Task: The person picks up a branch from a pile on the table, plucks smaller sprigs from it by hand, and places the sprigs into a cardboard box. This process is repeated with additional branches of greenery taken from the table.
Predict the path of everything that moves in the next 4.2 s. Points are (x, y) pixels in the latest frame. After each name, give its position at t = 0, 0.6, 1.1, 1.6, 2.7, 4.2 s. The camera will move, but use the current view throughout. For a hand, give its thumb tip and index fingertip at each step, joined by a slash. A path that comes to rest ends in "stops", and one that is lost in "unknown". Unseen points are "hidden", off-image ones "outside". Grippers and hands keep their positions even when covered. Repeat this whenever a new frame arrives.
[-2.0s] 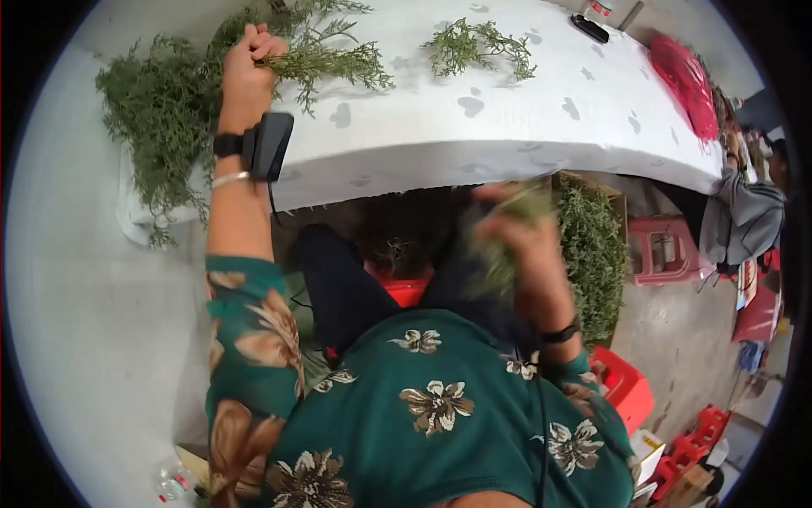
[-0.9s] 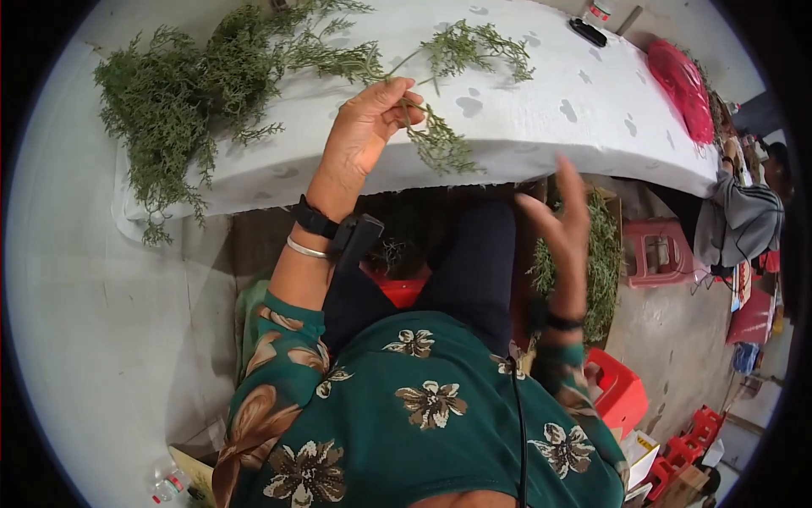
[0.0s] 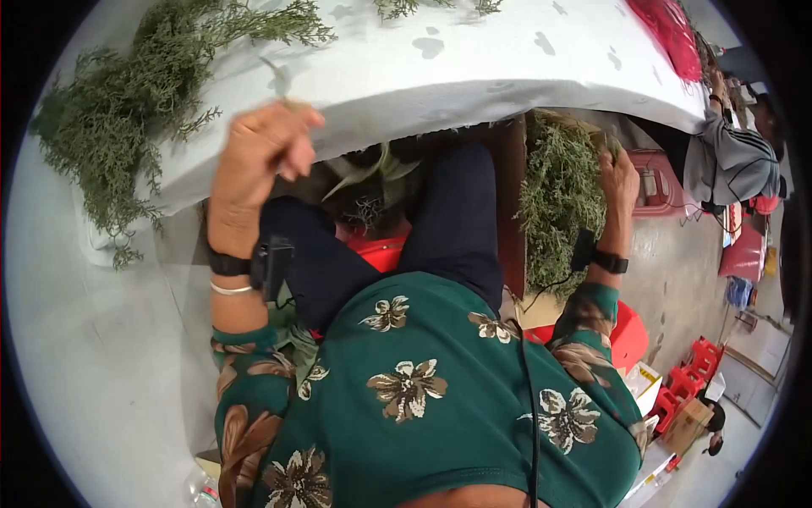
plucked green sprig: (609, 146) (586, 179) hidden hidden hidden hidden
forked green branch: (431, 5) (431, 5) (430, 40) (406, 30) (320, 40) (305, 101)
left hand: (299, 116)/(307, 135) (367, 15)/(349, 15) (410, 17)/(408, 10) (374, 130)/(364, 118) (267, 52)/(271, 28) (266, 89)/(266, 79)
right hand: (600, 150)/(605, 150) (579, 190)/(587, 187) (594, 159)/(592, 145) (405, 79)/(400, 58) (361, 97)/(370, 61) (408, 205)/(415, 214)

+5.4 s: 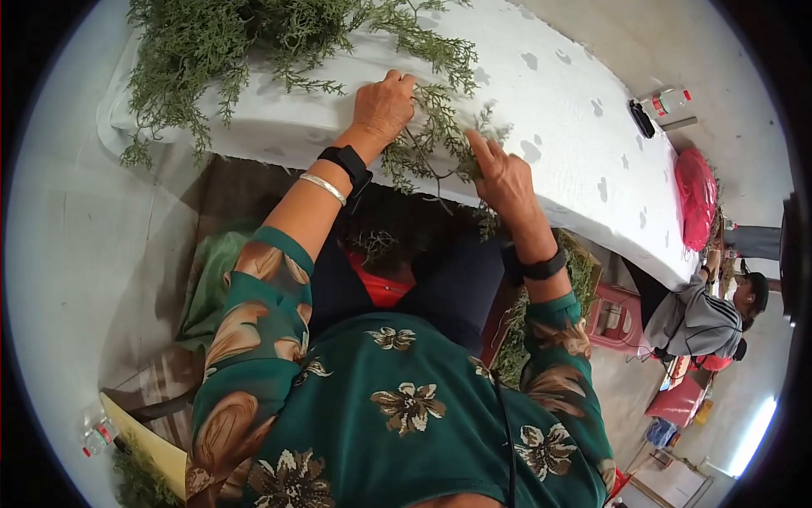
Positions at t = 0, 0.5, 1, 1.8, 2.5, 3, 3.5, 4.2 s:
forked green branch: (431, 133) (423, 130) (427, 154) (401, 151) (461, 110) (434, 130) hidden hidden
bunch of green sprigs: (485, 190) (470, 248) (507, 153) (421, 178) (474, 204) (439, 199) (534, 313) (621, 308)
left hand: (406, 96)/(407, 87) (400, 91)/(403, 83) (429, 110)/(452, 99) (420, 97)/(425, 85) (427, 67)/(439, 91) (453, 93)/(455, 91) (412, 63)/(422, 50) (424, 89)/(414, 80)
right hand: (486, 169)/(466, 133) (473, 242)/(476, 233) (487, 144)/(489, 129) (415, 153)/(419, 139) (469, 189)/(482, 169) (427, 177)/(435, 170) (534, 299)/(533, 292) (617, 306)/(627, 308)

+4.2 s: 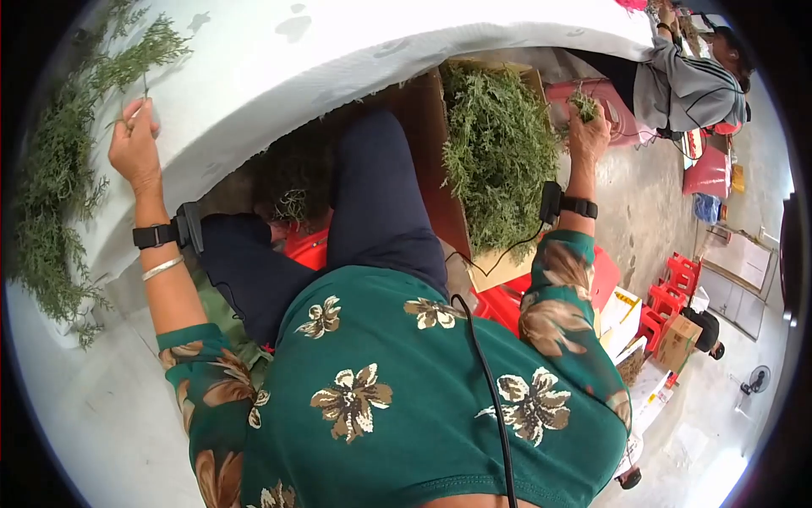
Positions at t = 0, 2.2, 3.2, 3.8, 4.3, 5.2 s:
leafy green branch: (137, 57) (137, 57) (132, 95) (171, 69) (159, 72) (217, 103)
bunch of green sprigs: hidden hidden (206, 122) (198, 191) (170, 139) (246, 214)
left hand: (150, 100)/(144, 100) (192, 192)/(196, 181) (264, 232)/(257, 209) (140, 110)/(154, 108) (143, 113)/(155, 116) (146, 99)/(160, 92)
right hand: (575, 108)/(590, 104) (545, 208)/(561, 196) (171, 95)/(174, 103) (174, 198)/(195, 205) (177, 146)/(162, 126) (230, 240)/(246, 234)

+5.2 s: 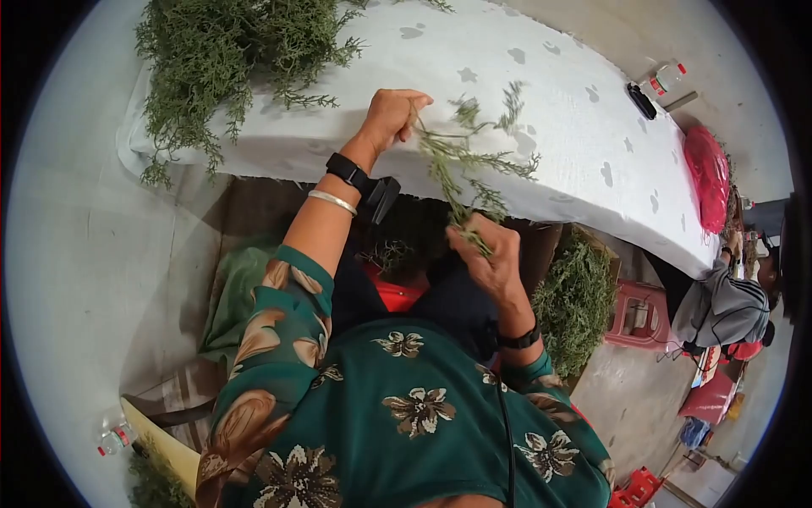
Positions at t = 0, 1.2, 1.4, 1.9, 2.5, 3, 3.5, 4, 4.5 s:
leafy green branch: (469, 150) (472, 140) (472, 145) (467, 145) (473, 144) (455, 129) (450, 131) (441, 115) (445, 124)
bunch of green sprigs: (472, 234) (510, 185) (498, 193) (502, 188) (448, 185) (462, 175) (511, 200) (426, 146) (430, 154)
left hand: (420, 93)/(427, 98) (434, 143)/(445, 132) (439, 145)/(440, 143) (440, 138)/(440, 134) (440, 140)/(444, 123) (413, 118)/(414, 105) (416, 113)/(416, 104) stops
right hand: (448, 239)/(456, 245) (506, 171)/(504, 156) (489, 178)/(483, 166) (490, 173)/(488, 166) (434, 172)/(429, 164) (445, 159)/(442, 155) (503, 179)/(499, 174) (408, 149)/(425, 139) (418, 159)/(430, 156)

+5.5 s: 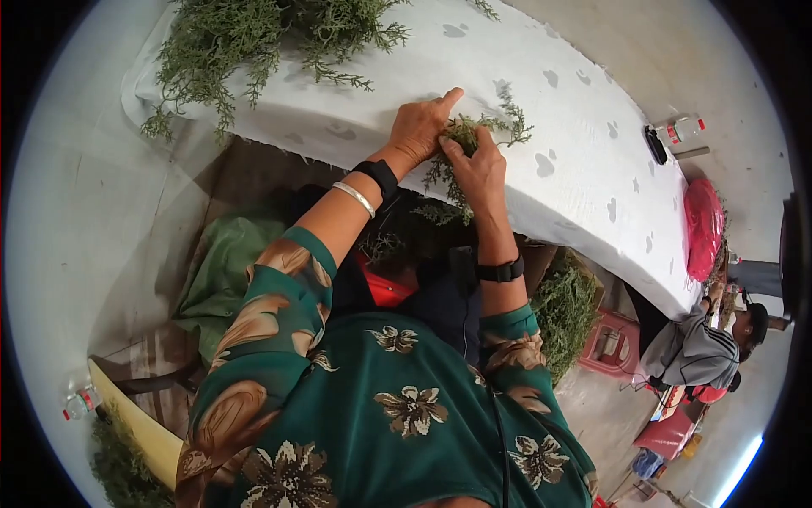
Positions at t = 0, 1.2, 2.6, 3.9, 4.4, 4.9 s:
leafy green branch: (472, 140) (484, 156) (456, 154) (455, 162) (448, 132) (437, 124)
bunch of green sprigs: (462, 142) (491, 133) (520, 234) (469, 235) (482, 222) (422, 176)
left hand: (452, 124)/(460, 92) (465, 103)/(457, 101) (462, 89)/(453, 88) (458, 86)/(450, 88) (452, 69)/(454, 84) (430, 64)/(441, 83)
right hand: (447, 142)/(464, 133) (499, 138)/(493, 115) (504, 229)/(518, 217) (458, 233)/(458, 231) (472, 212)/(477, 189) (413, 175)/(409, 167)

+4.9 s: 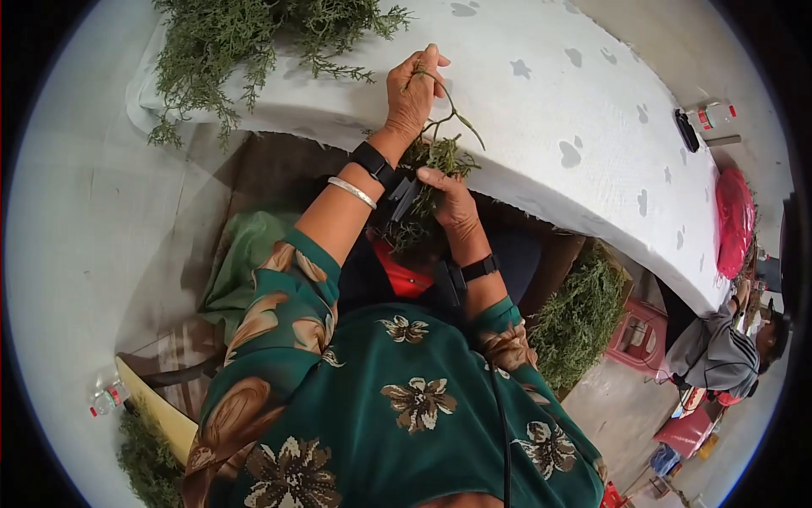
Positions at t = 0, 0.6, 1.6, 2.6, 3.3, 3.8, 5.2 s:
leafy green branch: (447, 114) (459, 132) (469, 92) hidden hidden hidden hidden
bunch of green sprigs: (434, 171) (475, 204) (563, 331) hidden hidden hidden hidden
spreading green branch: hidden hidden hidden outside outside outside (509, 100)
left hand: (433, 49)/(449, 68) (455, 58)/(456, 75) (455, 62)/(448, 65) (434, 227)/(435, 213) outside outside (464, 36)/(477, 40)
right hand: (423, 171)/(419, 162) (463, 203)/(459, 197) (561, 337)/(585, 336) (628, 209)/(651, 193) (557, 126)/(564, 109) (561, 123)/(568, 103) (560, 131)/(566, 116)

